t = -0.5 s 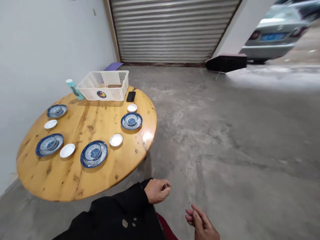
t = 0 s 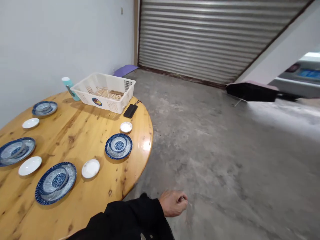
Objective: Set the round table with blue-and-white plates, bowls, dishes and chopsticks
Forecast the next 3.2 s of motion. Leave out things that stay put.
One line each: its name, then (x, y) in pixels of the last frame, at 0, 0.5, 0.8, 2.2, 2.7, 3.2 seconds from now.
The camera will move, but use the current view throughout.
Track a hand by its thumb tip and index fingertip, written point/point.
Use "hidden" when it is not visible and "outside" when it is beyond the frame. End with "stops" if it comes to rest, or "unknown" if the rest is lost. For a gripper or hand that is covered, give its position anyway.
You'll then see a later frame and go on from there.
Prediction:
left hand: (184, 203)/(189, 204) (168, 156)/(170, 157) (160, 133)/(160, 135) (137, 123)/(138, 132) (135, 119)/(136, 128) (134, 122)/(135, 129)

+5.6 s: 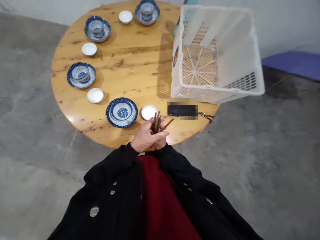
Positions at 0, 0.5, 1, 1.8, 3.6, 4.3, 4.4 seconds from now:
bundle of wooden chopsticks: (157, 125) (151, 127) (144, 128) (138, 133) (115, 139) stops

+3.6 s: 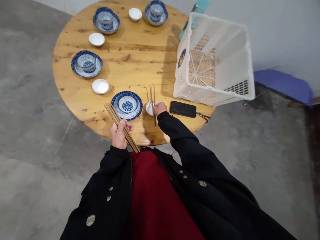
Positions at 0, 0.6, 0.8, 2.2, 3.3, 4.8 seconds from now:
bundle of wooden chopsticks: (122, 128) (122, 130) (122, 130) (121, 126) (112, 132) (105, 121)
left hand: (124, 119)/(125, 122) (123, 121)/(124, 124) (123, 121)/(124, 123) (123, 116)/(124, 118) (111, 121)/(118, 121) (108, 114)/(113, 114)
right hand: (154, 109)/(154, 109) (152, 107)/(156, 108) (152, 108)/(155, 108) (138, 114)/(140, 119) (114, 138)/(119, 138) (125, 128)/(127, 130)

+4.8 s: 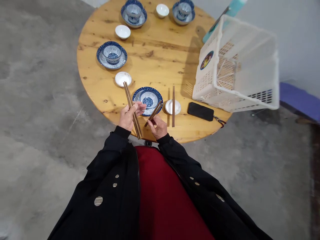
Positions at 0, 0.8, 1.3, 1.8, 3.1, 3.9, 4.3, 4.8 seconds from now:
bundle of wooden chopsticks: (133, 111) (133, 114) (125, 126) (127, 125) (154, 132) (81, 128) (61, 124) (59, 123)
pair of wooden chopsticks: (154, 114) (147, 109) (133, 117) (132, 116) (162, 123) (143, 63) (108, 95) (111, 93)
left hand: (138, 104)/(140, 105) (141, 108)/(143, 109) (131, 116)/(138, 116) (133, 115)/(136, 115) (162, 128)/(162, 130) (89, 123)/(96, 126) (63, 119)/(72, 120) (63, 116)/(71, 118)
right hand: (148, 121)/(148, 123) (138, 123)/(142, 123) (126, 134)/(133, 133) (129, 134)/(136, 134) (163, 108)/(153, 108) (163, 29)/(161, 39) (111, 85)/(114, 88) (111, 90)/(112, 92)

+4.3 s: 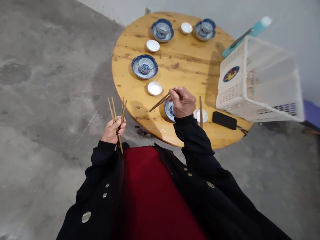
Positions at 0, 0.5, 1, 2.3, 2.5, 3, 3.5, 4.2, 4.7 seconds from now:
bundle of wooden chopsticks: (118, 125) (115, 124) (110, 125) (84, 104) (83, 88) (89, 58) (98, 44) (93, 25) (93, 25)
pair of wooden chopsticks: (163, 100) (161, 97) (162, 97) (162, 89) (161, 82) (153, 78) stops
left hand: (123, 120)/(124, 121) (121, 118)/(122, 120) (115, 118)/(116, 120) (85, 95)/(89, 99) (87, 80)/(90, 85) (94, 54)/(96, 61) (103, 38)/(105, 46) (98, 19)/(100, 28) (100, 20)/(102, 29)
right hand: (171, 91)/(169, 94) (162, 95)/(161, 97) (160, 97)/(158, 99) (156, 95)/(156, 99) (156, 88)/(157, 91) (150, 83)/(152, 84) unknown

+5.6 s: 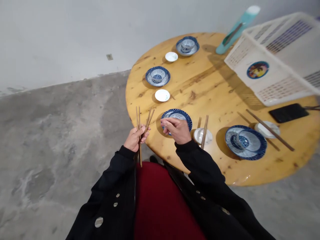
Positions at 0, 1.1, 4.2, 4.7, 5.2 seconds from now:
bundle of wooden chopsticks: (140, 136) (120, 138) (98, 94) (105, 80) (112, 56)
pair of wooden chopsticks: hidden (155, 90) (148, 81) (151, 76) (143, 66)
left hand: (147, 128)/(147, 130) (122, 134)/(125, 137) (100, 89)/(103, 93) (107, 76)/(110, 81) (115, 51)/(118, 57)
right hand: (162, 121)/(159, 123) (177, 72)/(172, 79) (158, 91)/(160, 90) (160, 91)/(161, 91) unknown

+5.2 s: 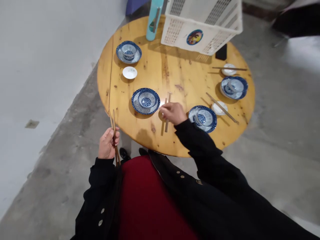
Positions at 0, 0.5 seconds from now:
bundle of wooden chopsticks: (115, 137) (109, 125)
left hand: (117, 129)/(119, 130) (109, 118)/(112, 118)

